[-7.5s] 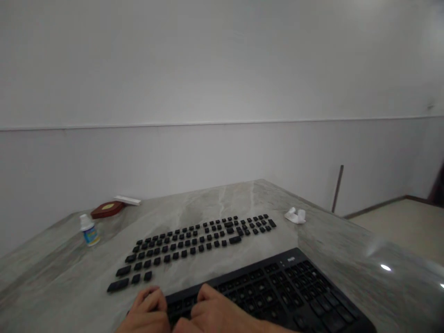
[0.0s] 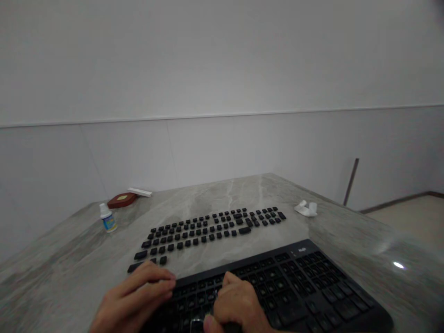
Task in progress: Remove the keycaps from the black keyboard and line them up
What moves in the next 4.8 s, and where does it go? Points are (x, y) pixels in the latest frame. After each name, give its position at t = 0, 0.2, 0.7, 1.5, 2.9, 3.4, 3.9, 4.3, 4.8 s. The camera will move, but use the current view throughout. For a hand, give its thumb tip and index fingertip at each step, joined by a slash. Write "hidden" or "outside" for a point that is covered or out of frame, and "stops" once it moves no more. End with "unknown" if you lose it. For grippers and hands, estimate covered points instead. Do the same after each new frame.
small black keycap: (171, 282) (165, 255) (178, 259) stops
left hand: (163, 291)/(171, 283) (165, 262)/(166, 258) (178, 263)/(177, 261) (175, 260)/(177, 250) (172, 258)/(176, 247) unknown
right hand: (211, 317)/(232, 331) (212, 319)/(232, 331) (197, 320)/(227, 328) (198, 308)/(226, 318) (196, 314)/(224, 320) outside outside outside outside

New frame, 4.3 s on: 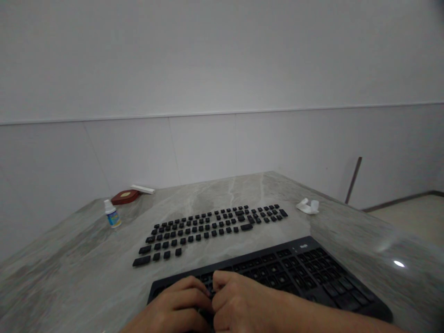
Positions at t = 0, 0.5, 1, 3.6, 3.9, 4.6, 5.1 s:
black-handled prying tool: hidden hidden (232, 331) (252, 305) (254, 279) stops
left hand: outside outside (206, 327)/outside (195, 284)/(206, 271) (187, 250)/(190, 252) (190, 252)/(188, 253) (186, 250)/(192, 245)
right hand: outside outside outside (231, 284)/(250, 302) (232, 273)/(253, 291) (227, 271)/(252, 289) (227, 272)/(251, 288)

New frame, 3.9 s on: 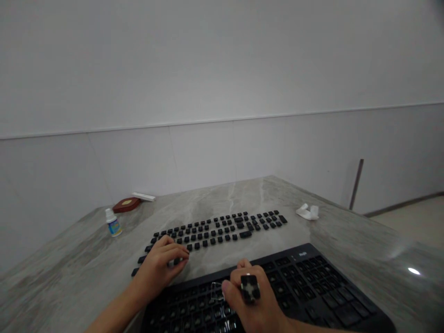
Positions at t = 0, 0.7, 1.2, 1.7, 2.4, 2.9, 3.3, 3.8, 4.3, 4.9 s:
black-handled prying tool: (250, 289) (249, 285) (250, 285) (249, 286) (248, 288) (249, 288) (247, 279) (246, 331) outside hidden
left hand: (185, 259)/(188, 261) (189, 261)/(187, 261) (185, 259)/(191, 254) (185, 260)/(191, 253) (186, 261)/(191, 255) (186, 261)/(191, 254) (184, 252)/(188, 250) outside outside outside
right hand: (228, 282)/(249, 301) (223, 281)/(248, 299) (223, 281)/(247, 298) (225, 282)/(248, 300) (223, 286)/(246, 302) (224, 285)/(249, 303) (226, 280)/(247, 298) outside outside outside

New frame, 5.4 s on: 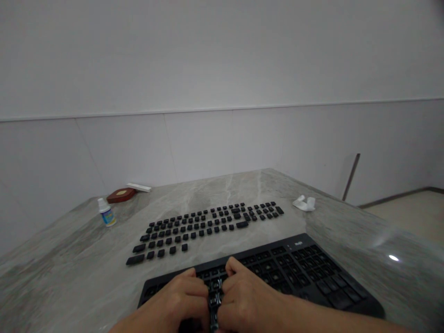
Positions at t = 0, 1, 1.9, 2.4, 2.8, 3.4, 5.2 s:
black-handled prying tool: hidden (213, 323) (213, 315) (212, 311) (213, 313) (212, 315) (233, 319)
right hand: outside/(229, 327) outside/(237, 331) (221, 331)/(242, 325) (220, 328)/(242, 322) (221, 332)/(243, 322) (220, 331)/(242, 325) (225, 329)/(227, 330)

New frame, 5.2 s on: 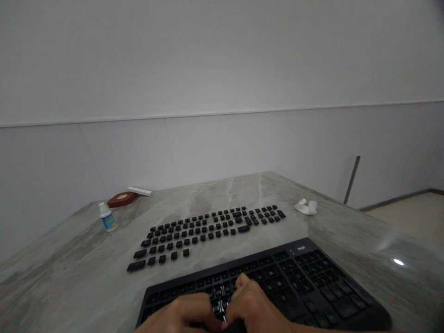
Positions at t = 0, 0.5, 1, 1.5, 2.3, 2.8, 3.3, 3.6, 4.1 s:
black-handled prying tool: (236, 327) (242, 328) (238, 309) (249, 270) (248, 277) stops
right hand: outside outside (231, 310)/(246, 316) (236, 276)/(250, 294) (232, 283)/(254, 295) (230, 282)/(253, 297) (233, 283)/(250, 297) stops

